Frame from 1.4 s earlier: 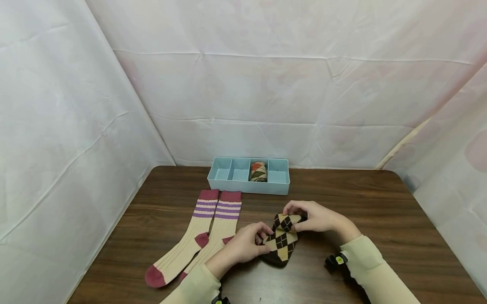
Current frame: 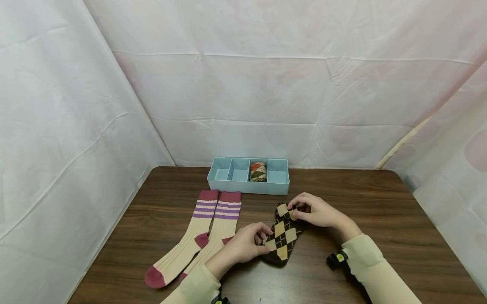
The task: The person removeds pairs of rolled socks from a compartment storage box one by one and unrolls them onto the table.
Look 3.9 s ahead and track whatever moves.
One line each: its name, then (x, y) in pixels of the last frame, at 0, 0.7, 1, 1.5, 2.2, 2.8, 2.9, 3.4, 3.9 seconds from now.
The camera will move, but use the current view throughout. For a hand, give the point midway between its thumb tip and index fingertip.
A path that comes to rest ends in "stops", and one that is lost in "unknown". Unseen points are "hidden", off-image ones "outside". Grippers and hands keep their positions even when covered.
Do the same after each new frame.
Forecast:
dark brown argyle sock: (285, 233) (286, 236) (292, 239) (292, 239) (292, 238) (291, 238) (290, 239) (291, 241) (291, 243)
left hand: (270, 246) (272, 251) (273, 256) (273, 256) (273, 256) (272, 260) (271, 261) (271, 266) (272, 268)
right hand: (290, 213) (293, 212) (297, 206) (297, 207) (298, 214) (300, 200) (300, 199) (300, 201) (299, 206)

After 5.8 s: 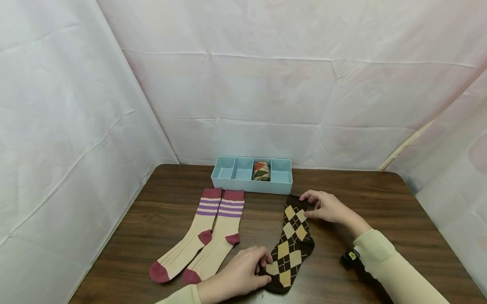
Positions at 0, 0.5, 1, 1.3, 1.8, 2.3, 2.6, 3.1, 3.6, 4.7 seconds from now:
dark brown argyle sock: (293, 242) (293, 243) (292, 241) (292, 241) (276, 231) (263, 228) (261, 234) (261, 236) (261, 237) hidden
left hand: (271, 275) (272, 278) (270, 273) (270, 274) (253, 261) (238, 255) (237, 259) (238, 263) (237, 265) unknown
right hand: (302, 208) (302, 212) (303, 211) (303, 209) (291, 197) (279, 196) (275, 202) (273, 206) (271, 207) unknown

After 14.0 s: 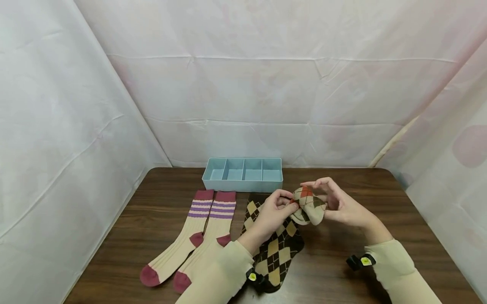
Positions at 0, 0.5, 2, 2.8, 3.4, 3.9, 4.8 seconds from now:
beige and orange argyle sock pair: (308, 205) (304, 205) (319, 220) (333, 237) (335, 246) (335, 244) (335, 240)
left hand: (296, 202) (292, 203) (311, 225) (326, 246) (327, 258) stops
right hand: (315, 201) (312, 205) (319, 213) (338, 219) (340, 225) (341, 220) (336, 211)

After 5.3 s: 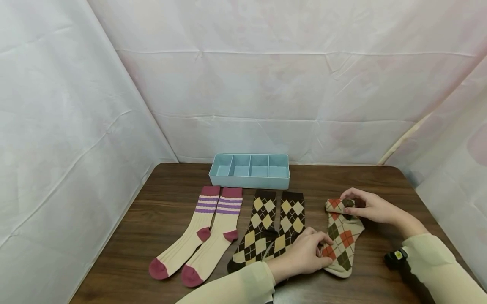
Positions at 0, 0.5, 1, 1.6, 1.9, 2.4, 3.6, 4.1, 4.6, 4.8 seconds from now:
beige and orange argyle sock pair: (343, 236) (343, 236) (342, 235) (343, 235) (344, 237) (344, 236) (353, 241) (357, 244) stops
left hand: (334, 256) (334, 256) (334, 256) (334, 257) (335, 259) (335, 259) (344, 274) (348, 278) stops
right hand: (345, 206) (346, 204) (345, 202) (345, 200) (347, 204) (347, 199) (353, 190) (356, 196) stops

